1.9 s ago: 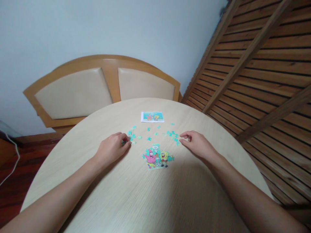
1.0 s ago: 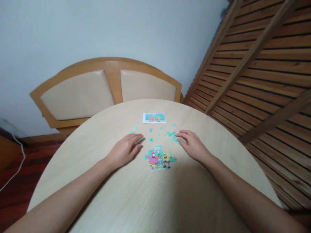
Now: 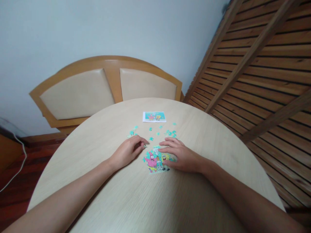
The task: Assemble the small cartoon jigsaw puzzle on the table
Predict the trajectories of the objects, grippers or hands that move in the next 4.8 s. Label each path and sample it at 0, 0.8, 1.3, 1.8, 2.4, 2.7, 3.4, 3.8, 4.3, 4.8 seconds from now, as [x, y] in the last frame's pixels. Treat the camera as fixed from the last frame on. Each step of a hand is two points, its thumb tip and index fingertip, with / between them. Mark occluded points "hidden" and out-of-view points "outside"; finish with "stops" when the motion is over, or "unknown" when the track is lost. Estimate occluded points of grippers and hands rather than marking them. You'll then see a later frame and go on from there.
partly assembled cartoon jigsaw puzzle: [159, 161] [156, 167] [156, 167] [156, 167] [156, 167] [156, 167] [159, 170] stops
small turquoise puzzle piece: [145, 146] [148, 152] [148, 153] hidden hidden hidden hidden hidden hidden hidden
left hand: [144, 146]/[148, 144] [149, 153]/[152, 151] [148, 152]/[152, 151] [151, 162]/[153, 157] [147, 156]/[150, 157] [148, 170]/[154, 165] [127, 138]/[128, 137] [132, 140]/[132, 139] [136, 144]/[136, 144] [140, 143]/[140, 143]
right hand: [163, 163]/[158, 152] [161, 172]/[156, 158] [161, 172]/[156, 159] [173, 142]/[172, 138] [174, 140]/[177, 133] [179, 135]/[181, 134] [175, 140]/[174, 133] stops

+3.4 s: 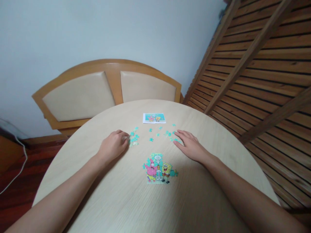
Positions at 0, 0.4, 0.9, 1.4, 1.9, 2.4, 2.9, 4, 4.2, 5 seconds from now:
partly assembled cartoon jigsaw puzzle: [159, 170] [159, 170] [159, 170] [159, 170] [159, 170] [156, 163] [157, 162] [158, 163] stops
small turquoise puzzle piece: [151, 130] [151, 130] [151, 130] [151, 130] [151, 130] [158, 138] [165, 152] [163, 151] [163, 151] [160, 151]
left hand: [127, 139]/[128, 139] [132, 141]/[132, 140] [136, 145]/[136, 145] [140, 144]/[140, 144] [152, 179]/[159, 170] [150, 168]/[156, 164] [148, 174]/[158, 162] [147, 178]/[159, 163] [147, 177]/[159, 164] [153, 163]/[159, 156]
right hand: [174, 141]/[174, 134] [174, 142]/[173, 134] [174, 141]/[173, 135] [174, 141]/[173, 134] [158, 141]/[152, 135] [160, 144]/[157, 145] [167, 154]/[163, 152] [165, 150]/[162, 152] [165, 150]/[162, 151] [162, 149]/[160, 150]

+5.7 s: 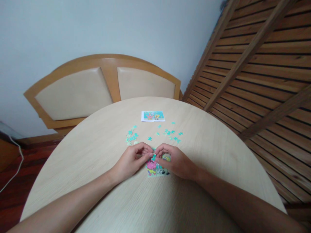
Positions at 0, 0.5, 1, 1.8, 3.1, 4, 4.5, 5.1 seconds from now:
partly assembled cartoon jigsaw puzzle: [158, 162] [158, 163] [158, 162] [159, 160] [161, 155] stops
left hand: [153, 154]/[153, 154] [151, 152]/[150, 154] [150, 152]/[152, 154] [149, 152]/[150, 154] [147, 155]/[150, 157] [148, 161]/[151, 165] [147, 161]/[151, 165] [146, 160]/[148, 162]
right hand: [156, 160]/[155, 157] [156, 160]/[154, 159] [152, 162]/[153, 164] [154, 166]/[151, 156] [159, 156]/[153, 150] stops

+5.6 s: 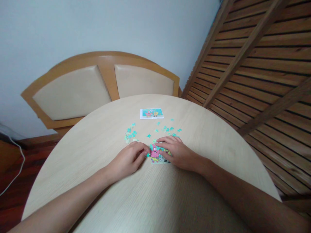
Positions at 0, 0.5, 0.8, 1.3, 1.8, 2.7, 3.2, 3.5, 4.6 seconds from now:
left hand: [147, 152]/[150, 155] [150, 155]/[149, 156] [148, 161]/[147, 159] [146, 160]/[146, 157] [147, 158]/[149, 154] [148, 158]/[150, 160] [149, 161]/[148, 162] [147, 154]/[146, 156] [140, 142]/[138, 131]

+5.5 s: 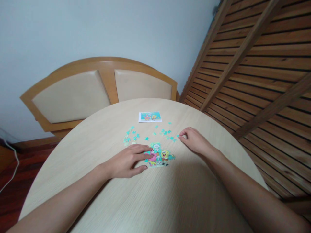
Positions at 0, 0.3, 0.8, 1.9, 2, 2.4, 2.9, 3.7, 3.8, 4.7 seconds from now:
small turquoise puzzle piece: [178, 136] [178, 137] [179, 137] [166, 148] [166, 148] [166, 150] [166, 150] [166, 151] stops
left hand: [146, 168]/[156, 158] [146, 167]/[156, 158] [146, 167]/[155, 160] [145, 163]/[149, 159] [145, 163]/[148, 159] [145, 163]/[149, 159] [146, 163]/[149, 159] [146, 163]/[149, 159] [146, 163]/[149, 159] [144, 162]/[153, 156]
right hand: [179, 136]/[180, 137] [179, 137]/[177, 136] [180, 138]/[178, 137] [167, 150]/[162, 149] [167, 150]/[162, 150] [168, 151]/[163, 151] [168, 151]/[163, 151] [168, 151]/[163, 152] [168, 151]/[164, 152] [177, 142]/[176, 142]

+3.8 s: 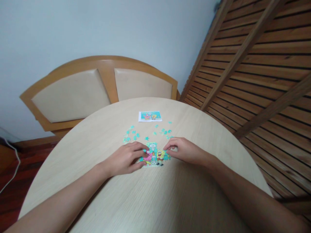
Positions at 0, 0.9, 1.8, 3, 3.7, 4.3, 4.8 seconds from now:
partly assembled cartoon jigsaw puzzle: [154, 156] [156, 157] [161, 162] [161, 159] stops
small turquoise puzzle piece: [147, 138] [147, 138] [147, 138] [143, 146] [148, 153] [149, 156] [147, 159]
left hand: [146, 163]/[148, 159] [144, 161]/[153, 156] [131, 143]/[132, 140] [144, 147]/[147, 146] [145, 154]/[149, 152] [146, 159]/[151, 157] [148, 164]/[148, 165]
right hand: [168, 151]/[164, 152] [177, 142]/[176, 141] [171, 140]/[169, 136] [160, 165]/[154, 153] stops

